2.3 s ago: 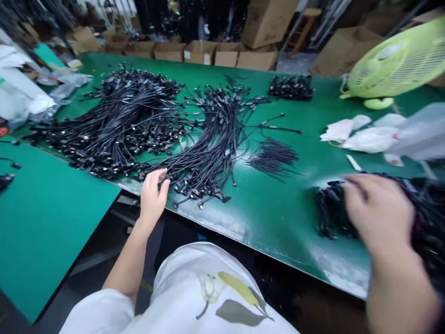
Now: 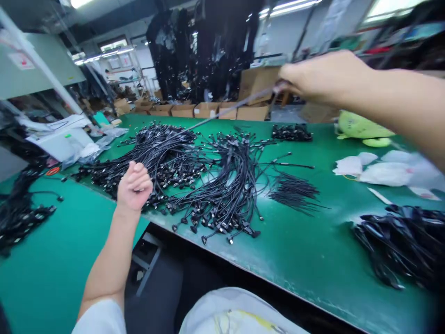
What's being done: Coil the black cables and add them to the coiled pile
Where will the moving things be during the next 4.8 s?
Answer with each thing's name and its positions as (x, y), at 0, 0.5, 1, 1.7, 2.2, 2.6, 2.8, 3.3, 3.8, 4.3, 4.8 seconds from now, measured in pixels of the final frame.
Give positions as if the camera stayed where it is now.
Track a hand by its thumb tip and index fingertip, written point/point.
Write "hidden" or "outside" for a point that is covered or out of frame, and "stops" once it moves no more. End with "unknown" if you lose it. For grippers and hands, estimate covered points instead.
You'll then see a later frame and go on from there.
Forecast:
black cable: (236, 105) (271, 247) (272, 266) (291, 278) (274, 266) (290, 290) (303, 307) (265, 269) (259, 262) (277, 298) (284, 293)
left hand: (140, 159)/(141, 170) (260, 249)/(263, 243) (242, 261)/(253, 271) (289, 288)/(289, 292) (260, 258)/(264, 275) (288, 299)/(286, 302) (296, 300)/(297, 321) (268, 265)/(270, 280) (252, 250)/(264, 261) (281, 276)/(280, 298) (288, 295)/(282, 308)
right hand: (271, 93)/(292, 90) (283, 250)/(287, 256) (323, 275)/(306, 261) (297, 291)/(296, 294) (289, 258)/(283, 266) (308, 259)/(288, 264) (314, 248)/(291, 263) (302, 266)/(290, 256) (272, 279)/(263, 272) (286, 289)/(281, 283) (293, 299)/(293, 304)

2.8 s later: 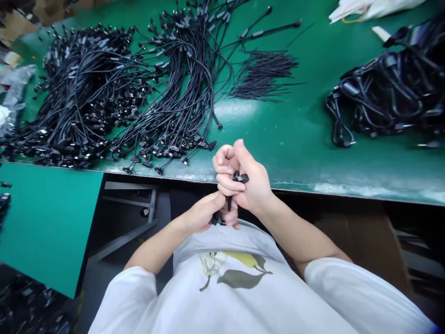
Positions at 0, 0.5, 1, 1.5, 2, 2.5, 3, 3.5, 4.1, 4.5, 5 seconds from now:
black cable: (230, 197) (207, 177) (201, 172) (217, 196) (231, 189) (218, 162) (217, 161) (227, 159) (212, 198) (224, 182) (223, 152)
black twist tie: hidden hidden hidden hidden hidden (272, 96) (268, 116) (221, 164) hidden hidden hidden
left hand: (226, 193)/(233, 207) (210, 171)/(213, 184) (196, 163)/(207, 170) (221, 177)/(223, 195) (231, 190)/(227, 201) (220, 161)/(219, 176) (218, 158)/(223, 158) (223, 165)/(231, 167) (234, 183)/(226, 188) (225, 169)/(227, 179) (216, 187)/(238, 189)
right hand: (241, 131)/(223, 160) (232, 159)/(229, 154) (214, 183)/(207, 180) (224, 186)/(223, 183) (238, 191)/(240, 194) (271, 108)/(271, 110) (274, 120)/(275, 118) (234, 172)/(232, 173) (236, 186)/(237, 181) (234, 171)/(237, 175) (226, 159)/(237, 170)

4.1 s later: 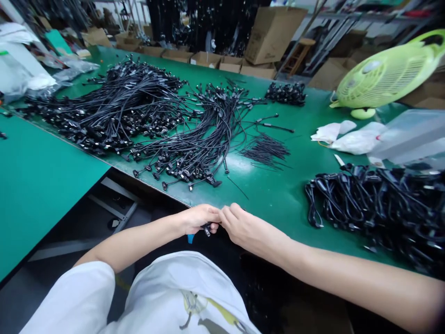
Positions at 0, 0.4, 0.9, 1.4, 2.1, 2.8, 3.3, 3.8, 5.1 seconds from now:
black cable: (207, 227) (221, 216) (230, 191) (226, 199) (222, 192) (266, 208) hidden hidden hidden
left hand: (233, 220)/(222, 222) (227, 205)/(226, 215) (214, 218)/(232, 227) (225, 209)/(233, 208) (231, 201)/(230, 200) (262, 215)/(249, 229) (252, 225)/(255, 228) (182, 140)/(183, 141) (133, 147)/(139, 154)
right hand: (231, 224)/(231, 220) (232, 210)/(233, 215) (231, 197)/(236, 210) (226, 205)/(225, 216) (240, 204)/(238, 202) (272, 203)/(260, 192) unknown

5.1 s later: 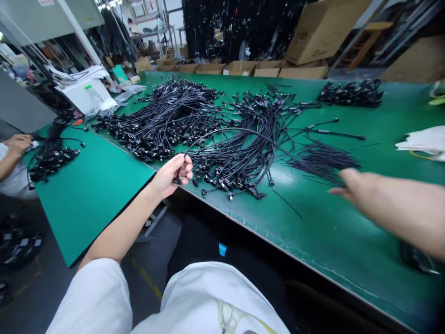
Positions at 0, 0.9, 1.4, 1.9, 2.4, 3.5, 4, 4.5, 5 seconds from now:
black cable: (233, 130) (242, 177) (274, 210) (274, 220) (280, 238) (283, 225) (269, 215) (260, 216) (278, 231)
black twist tie: (287, 204) (287, 204) (287, 204) (287, 204) (287, 204) (287, 204) (286, 209) (265, 215) (265, 224)
left hand: (187, 156)/(189, 163) (206, 165)/(215, 166) (267, 204)/(264, 215) (273, 222)/(263, 239) (282, 232)/(282, 251) (283, 224)/(276, 236) (275, 217)/(271, 222) (266, 214)/(263, 220) (286, 231)/(289, 229)
right hand: (324, 193)/(352, 196) (312, 221)/(306, 223) (285, 206)/(280, 201) (300, 197)/(275, 199) (309, 187)/(283, 201) (295, 211)/(283, 219) (291, 217)/(294, 221) (272, 219)/(272, 220) (282, 242)/(283, 247)

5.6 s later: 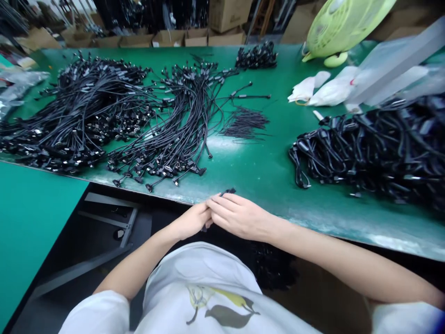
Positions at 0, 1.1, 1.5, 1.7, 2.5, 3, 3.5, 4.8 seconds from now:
black cable: (219, 204) (218, 197) (227, 196) (228, 186) (226, 190) (219, 191) (227, 199) outside
left hand: (221, 209)/(222, 212) (216, 195)/(221, 193) (211, 188)/(224, 194) (221, 200)/(230, 208) (224, 211)/(226, 186) (221, 194)/(224, 197) (231, 189)/(234, 200) (234, 204)/(235, 209)
right hand: (216, 219)/(216, 217) (219, 207)/(222, 206) (219, 186)/(224, 197) (231, 180)/(233, 189) (226, 195)/(229, 204) (230, 190)/(234, 180) (236, 186)/(227, 171) outside

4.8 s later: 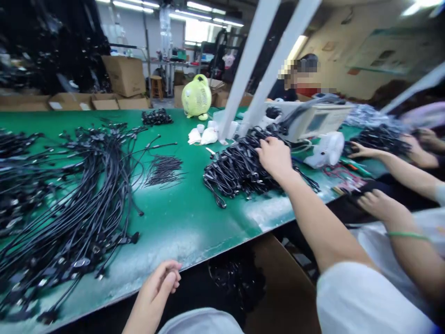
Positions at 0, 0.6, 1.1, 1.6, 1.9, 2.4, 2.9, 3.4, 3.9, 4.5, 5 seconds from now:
black cable: hidden hidden (39, 217) (32, 178) outside outside (67, 133) (90, 286) (59, 273) (49, 234) (114, 274)
left hand: (174, 266)/(179, 267) (3, 267)/outside (19, 244)/(24, 243) (8, 243)/(12, 226) outside outside outside (26, 283)/(49, 278) outside outside (89, 291)/(108, 288)
right hand: (257, 145)/(261, 143) (119, 211)/(121, 215) (66, 204)/(61, 206) (42, 153)/(46, 155) unknown

